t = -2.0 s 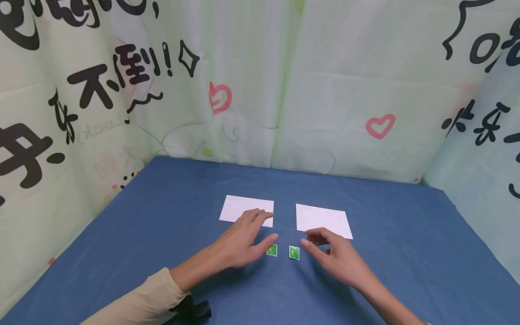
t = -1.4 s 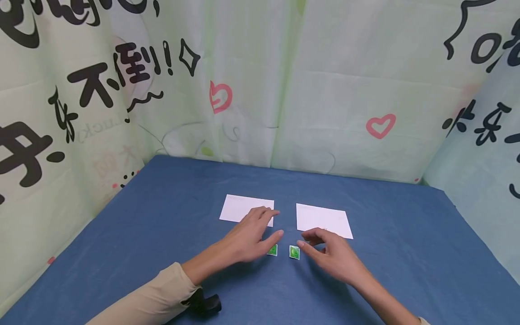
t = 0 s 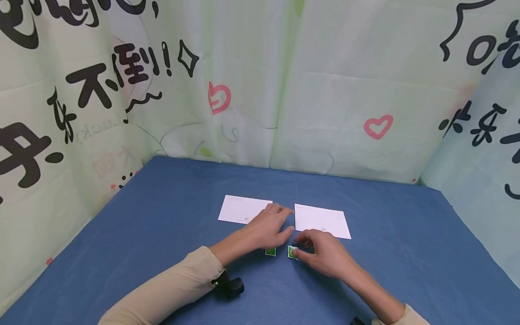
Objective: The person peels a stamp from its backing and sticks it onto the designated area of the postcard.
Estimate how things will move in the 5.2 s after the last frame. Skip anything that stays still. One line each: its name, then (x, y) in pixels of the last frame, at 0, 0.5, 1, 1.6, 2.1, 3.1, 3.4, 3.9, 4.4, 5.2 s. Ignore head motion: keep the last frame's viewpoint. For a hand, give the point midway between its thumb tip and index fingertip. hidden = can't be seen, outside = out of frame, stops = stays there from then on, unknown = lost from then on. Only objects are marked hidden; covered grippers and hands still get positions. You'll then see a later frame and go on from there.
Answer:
green postage stamp: (292, 253) (292, 253) (293, 253) (293, 254) (293, 254) (296, 242) (296, 239) (297, 234) (297, 230) (292, 232)
left hand: (300, 218) (306, 218) (306, 219) (304, 222) (303, 221) (294, 226) (293, 231) (297, 237) stops
right hand: (299, 247) (299, 248) (301, 250) (301, 251) (304, 250) (306, 239) (306, 237) (309, 234) (309, 232) (302, 239)

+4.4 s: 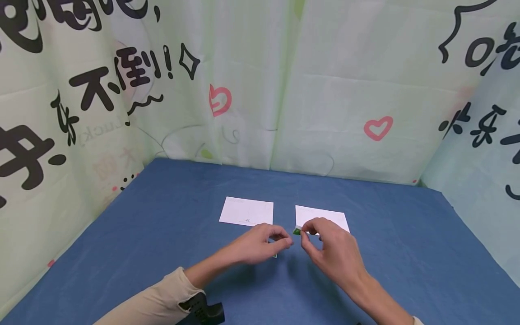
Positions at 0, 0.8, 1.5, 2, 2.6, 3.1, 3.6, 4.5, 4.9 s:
green postage stamp: (298, 231) (292, 233) (291, 236) (289, 240) (289, 242) (287, 241) (284, 240) (287, 244) (287, 246)
white stamp backing paper: hidden hidden hidden hidden (291, 238) (295, 239) (301, 274) stops
left hand: (298, 241) (300, 238) (297, 239) (295, 242) (293, 243) (288, 242) (285, 242) (289, 245) (290, 248)
right hand: (310, 233) (303, 240) (299, 240) (301, 243) (302, 241) (305, 240) (307, 240) (297, 250) (296, 250)

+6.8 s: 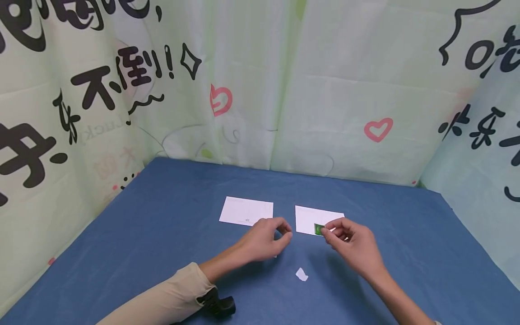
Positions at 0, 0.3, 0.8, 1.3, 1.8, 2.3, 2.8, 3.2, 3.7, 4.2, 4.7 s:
green postage stamp: (319, 229) (323, 227) (330, 223) (334, 221) (338, 220) (340, 220) (343, 219) stops
left hand: (297, 233) (297, 228) (298, 223) (301, 220) (306, 217) stops
right hand: (328, 230) (332, 227) (338, 223) (342, 220) (345, 219) (347, 219) stops

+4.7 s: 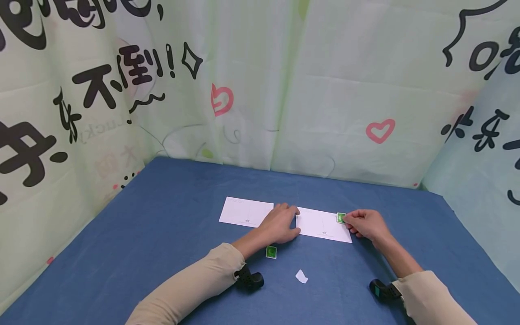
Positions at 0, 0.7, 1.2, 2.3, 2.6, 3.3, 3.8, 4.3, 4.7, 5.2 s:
right hand: (349, 219) (349, 221) (350, 221) (342, 219) (340, 222) (339, 225) (339, 228) stops

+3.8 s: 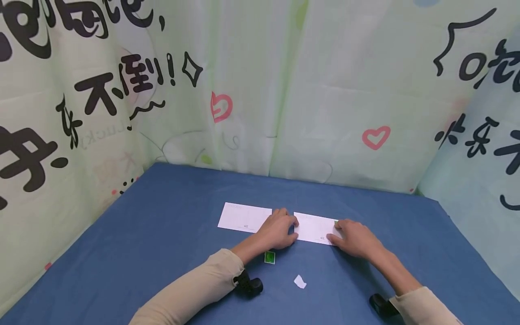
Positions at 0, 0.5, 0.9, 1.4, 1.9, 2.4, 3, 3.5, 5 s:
left hand: (304, 229) (304, 230) (304, 230) (304, 230) (305, 227) (300, 227) (292, 226) (281, 226) (263, 222)
right hand: (336, 233) (338, 235) (338, 234) (338, 234) (338, 229) (325, 234) (315, 238) (305, 243) (284, 248)

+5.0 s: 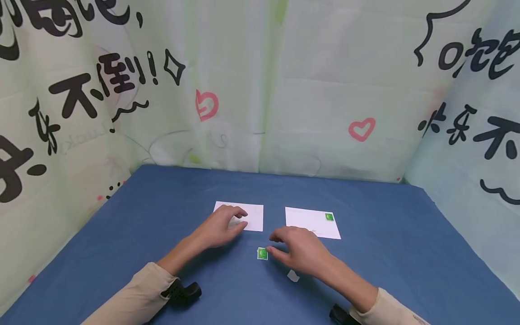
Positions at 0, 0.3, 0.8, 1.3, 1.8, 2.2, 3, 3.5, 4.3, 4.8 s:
green postage stamp: (262, 254) (262, 254) (262, 254) (262, 254) (262, 254) (262, 254) (261, 254) (260, 253) (263, 248) (267, 242)
left hand: (254, 219) (252, 219) (249, 218) (245, 219) (244, 219) (244, 220) (244, 220) (246, 220) (255, 226) (265, 234)
right hand: (275, 244) (274, 245) (270, 249) (269, 255) (270, 255) (271, 255) (273, 256) (275, 256) (276, 248) (279, 243)

